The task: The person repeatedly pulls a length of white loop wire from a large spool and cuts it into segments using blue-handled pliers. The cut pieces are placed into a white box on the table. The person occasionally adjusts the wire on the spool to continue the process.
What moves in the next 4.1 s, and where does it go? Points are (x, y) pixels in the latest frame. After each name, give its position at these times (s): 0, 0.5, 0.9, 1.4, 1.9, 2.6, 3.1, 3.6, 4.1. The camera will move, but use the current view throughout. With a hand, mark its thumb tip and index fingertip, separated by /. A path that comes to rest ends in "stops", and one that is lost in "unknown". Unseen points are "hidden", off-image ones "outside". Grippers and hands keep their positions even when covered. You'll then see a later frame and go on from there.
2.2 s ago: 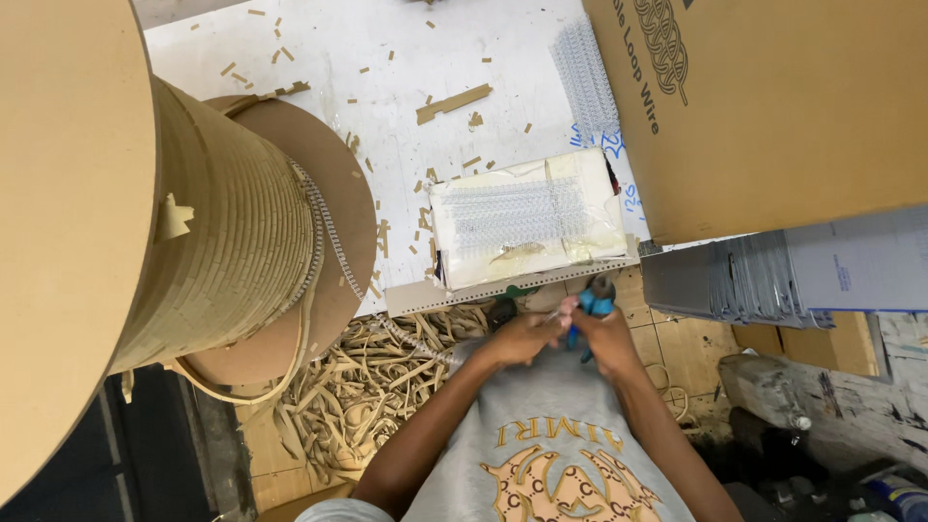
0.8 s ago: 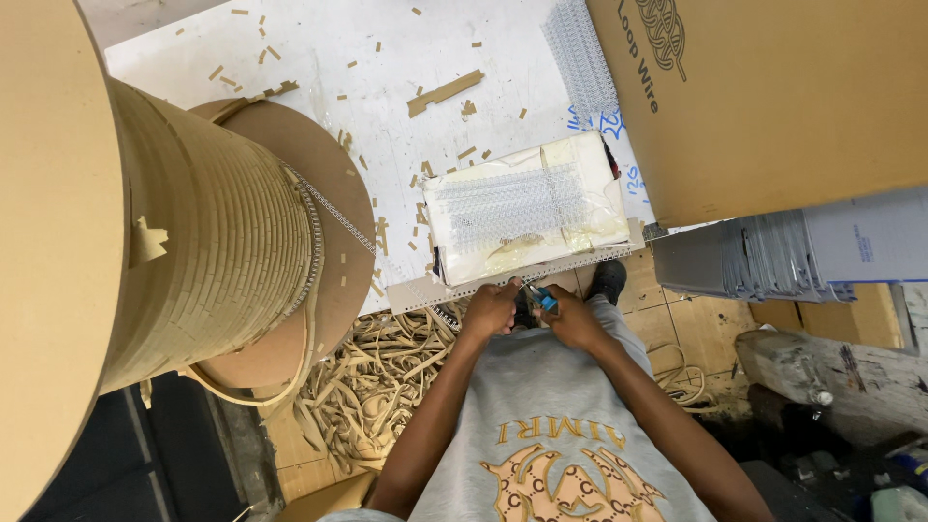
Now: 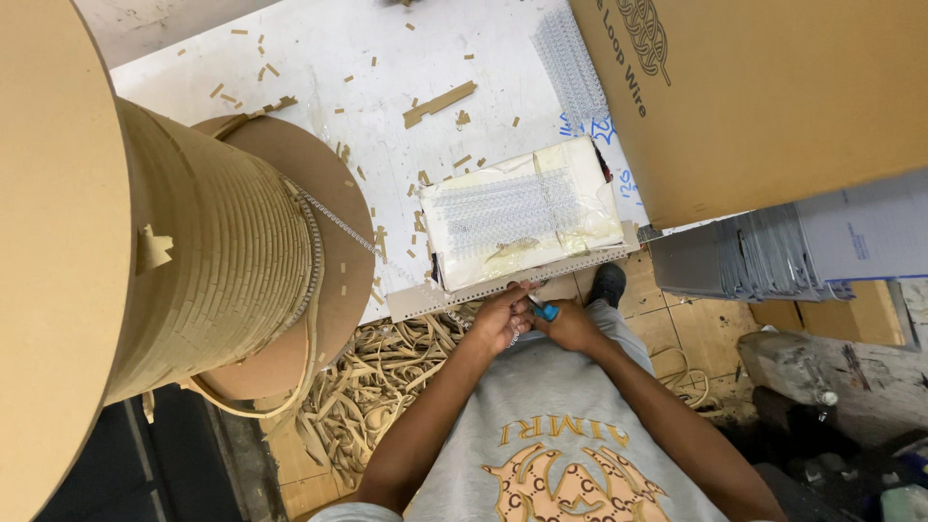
blue-handled pliers: (544, 309) (631, 268) (634, 273) (611, 250) (551, 322) (530, 338) (547, 338) (546, 320) (543, 312)
long white loop wire strand: (442, 304) (444, 311) (439, 330) (400, 331) (437, 323) (475, 321) (494, 319) (496, 310) (362, 219)
bunch of cut white wire pieces: (509, 209) (509, 209) (509, 209) (509, 209) (509, 209) (515, 207) (540, 233) (538, 72) (580, 48)
cut white wire segment: (568, 267) (565, 270) (567, 289) (513, 233) (511, 235) hidden hidden hidden hidden
left hand: (528, 282)/(517, 295) (525, 285)/(521, 288) (529, 305)/(534, 298) (455, 262)/(458, 240) (502, 296)/(516, 295) (534, 252)/(512, 177) (534, 254)/(527, 233) (555, 58)/(553, 56) (567, 1)/(549, 27)
right hand: (529, 320)/(542, 327) (622, 246)/(613, 258) (607, 262)/(609, 276) (582, 242)/(589, 215) (521, 335)/(513, 316) (506, 368)/(502, 357) (524, 364)/(524, 354) (530, 350)/(526, 338) (535, 339)/(529, 326)

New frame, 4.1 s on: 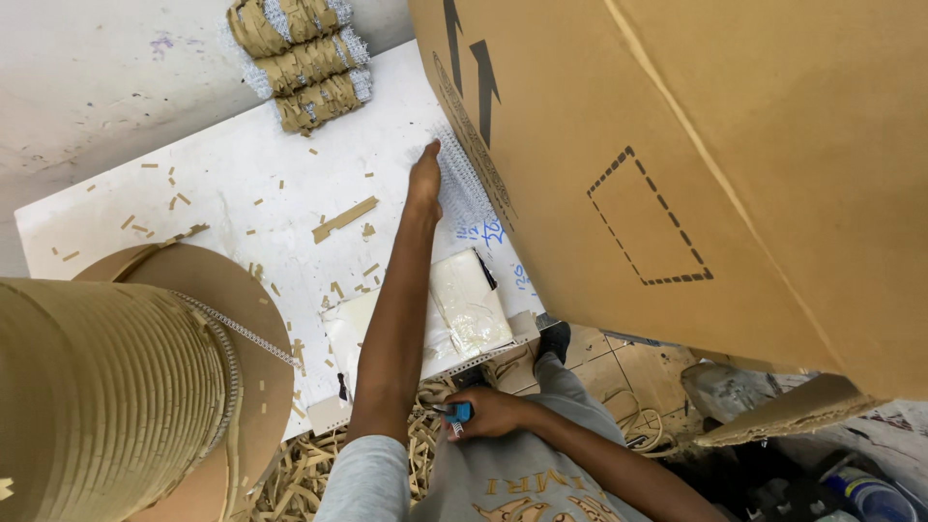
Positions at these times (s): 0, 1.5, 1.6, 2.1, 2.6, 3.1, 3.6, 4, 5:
blue-handled pliers: (457, 412) (377, 477) (371, 425) (374, 337) (375, 341) (379, 341) (366, 352) (329, 506) (455, 465)
long white loop wire strand: (268, 348) (296, 483) (217, 434) (218, 422) (169, 492) outside outside outside (360, 480)
bunch of cut white wire pieces: (454, 177) (388, 242) stops
long brown paper strip: outside outside outside outside outside outside outside outside (205, 483)
left hand: (437, 140)/(433, 152) (238, 487)/(250, 471) (217, 504)/(213, 489) (153, 506)/(164, 495) outside outside outside outside (208, 498)/(219, 497)
right hand: (449, 442)/(445, 427) (367, 519)/(353, 506) (351, 459)/(335, 442) (353, 345)/(343, 333) (362, 333)/(343, 334) (360, 340)/(345, 325) (349, 350)/(341, 352) outside (439, 491)/(441, 489)

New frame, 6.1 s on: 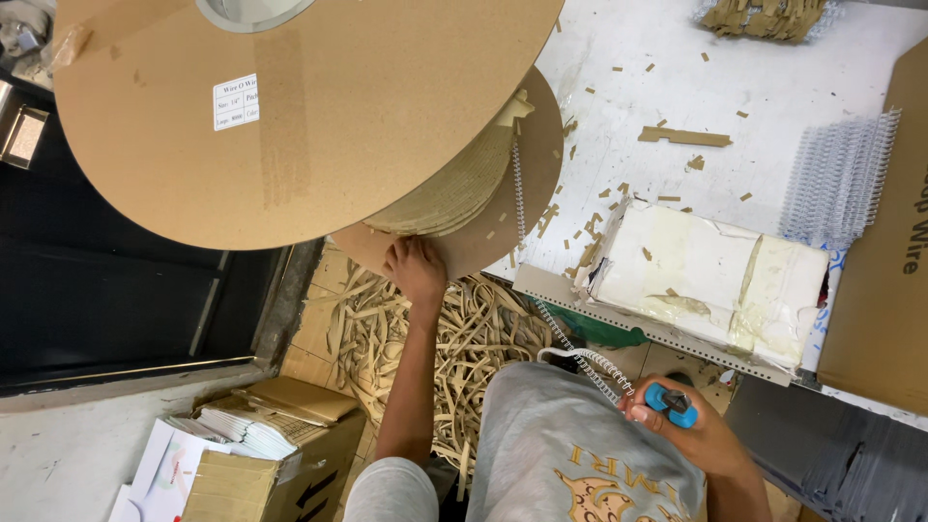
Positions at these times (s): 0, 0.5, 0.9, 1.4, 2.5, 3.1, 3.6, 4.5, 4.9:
blue-handled pliers: (670, 403) (652, 385) (647, 382) (634, 382) (628, 370) (655, 417) (684, 418) (676, 482) outside
long white loop wire strand: (573, 351) (562, 338) (564, 334) (558, 332) (563, 326) (573, 341) (614, 327) (523, 384) (578, 365)
long brown paper strip: (420, 235) (431, 235) (430, 234) (432, 235) (424, 215) (411, 225) stops
left hand: (422, 240)/(420, 239) (468, 242)/(435, 227) (444, 255)/(440, 238) (451, 253)/(437, 237) (455, 225)/(432, 214) (477, 239)/(484, 241) (623, 386)/(620, 408) (490, 343)/(456, 325) (613, 409)/(590, 431)
right hand: (635, 408)/(630, 411) (617, 390)/(613, 396) (613, 389)/(610, 392) (601, 388)/(599, 393) (598, 379)/(596, 383) (619, 425)/(597, 384) (650, 404)/(647, 380) (647, 485)/(654, 490) outside

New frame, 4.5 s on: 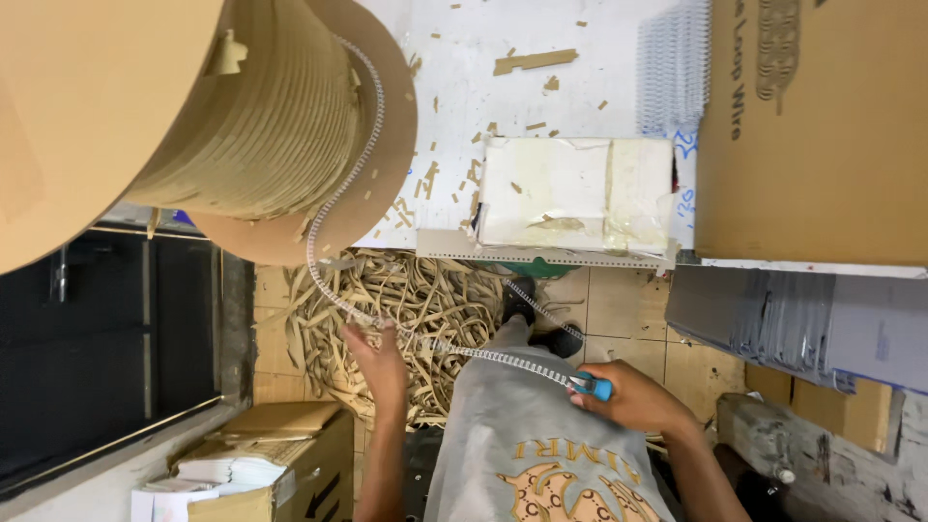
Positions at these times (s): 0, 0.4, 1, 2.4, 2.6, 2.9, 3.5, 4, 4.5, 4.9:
blue-handled pliers: (592, 386) (655, 418) (636, 374) (672, 300) (657, 296) (629, 303) (650, 285) (648, 285) (578, 294) (554, 280)
long white loop wire strand: (435, 345) (484, 311) (546, 347) (451, 298) (431, 297) (482, 262) (422, 306) (394, 257) (410, 292) (412, 263)
left hand: (388, 318)/(359, 310) (528, 340)/(511, 367) (527, 348)/(523, 355) (549, 298)/(552, 310) (551, 300)/(556, 311) (555, 301)/(572, 303) (542, 283)/(532, 296) (536, 260)/(529, 287) (541, 265)/(550, 277) (540, 260)/(546, 275)
right hand: (568, 397)/(576, 399) (628, 435)/(624, 427) (607, 383)/(608, 383) (658, 281)/(657, 285) (648, 274)/(641, 282) (624, 280)/(611, 291) (637, 259)/(634, 268) (635, 259)/(629, 270) (557, 298)/(562, 294) (545, 291)/(547, 290)

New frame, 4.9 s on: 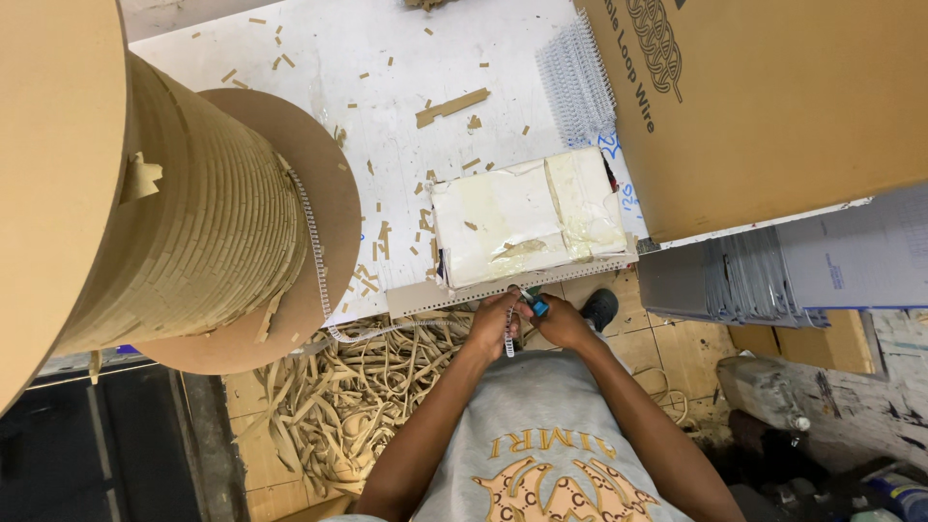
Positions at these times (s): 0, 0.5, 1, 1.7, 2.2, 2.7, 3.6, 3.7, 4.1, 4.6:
blue-handled pliers: (534, 303) (567, 309) (637, 291) (632, 292) (624, 278) (644, 293) (640, 330) (637, 339) (630, 328) (624, 331)
long white loop wire strand: (392, 328) (399, 345) (412, 335) (378, 351) (407, 340) (405, 335) (410, 325) (419, 322) (417, 342) (418, 323)
cut white wire segment: hidden (577, 274) (573, 289) (538, 281) (533, 281) (504, 240) stops
left hand: (515, 288)/(526, 302) (531, 283)/(525, 296) (530, 299)/(536, 303) (523, 292)/(497, 261) (557, 295)/(558, 290) (527, 248)/(544, 249) (572, 339)/(580, 341) (566, 323)/(582, 340) (575, 338)/(579, 326) (564, 314)/(575, 340)
right hand: (529, 316)/(530, 315) (546, 311)/(549, 330) (621, 269)/(615, 281) (670, 274)/(606, 289) (656, 248)/(618, 265) (696, 269)/(652, 292) (671, 306)/(651, 327) (667, 312)/(649, 339) (642, 306)/(632, 330) (623, 317)/(619, 336)

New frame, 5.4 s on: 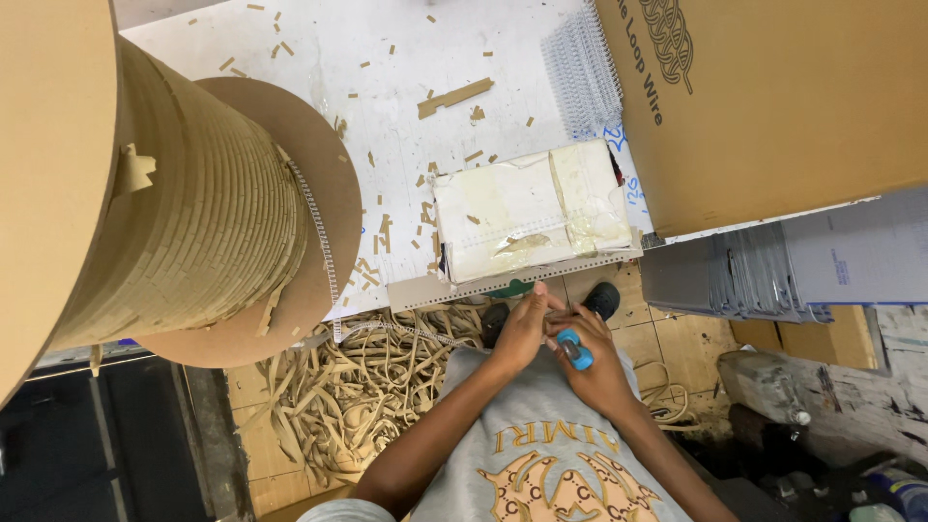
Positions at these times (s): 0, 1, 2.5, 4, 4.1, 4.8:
blue-handled pliers: (573, 348) (635, 276) (536, 299) (640, 275) (642, 275) (616, 244)
long white loop wire strand: (413, 331) (412, 352) (411, 327) (413, 317) (413, 318) (382, 335)
cut white wire segment: hidden hidden hidden (574, 269) (573, 275) (524, 238)
left hand: (542, 281)/(569, 306) (517, 308)/(517, 321) (519, 283)/(527, 295) (529, 280)/(533, 281) (534, 287)/(536, 288) (473, 259)/(460, 232)
right hand: (550, 337)/(545, 329) (617, 260)/(623, 265) (528, 309)/(532, 306) (620, 252)/(618, 265) (620, 255)/(618, 267) (601, 230)/(575, 227)

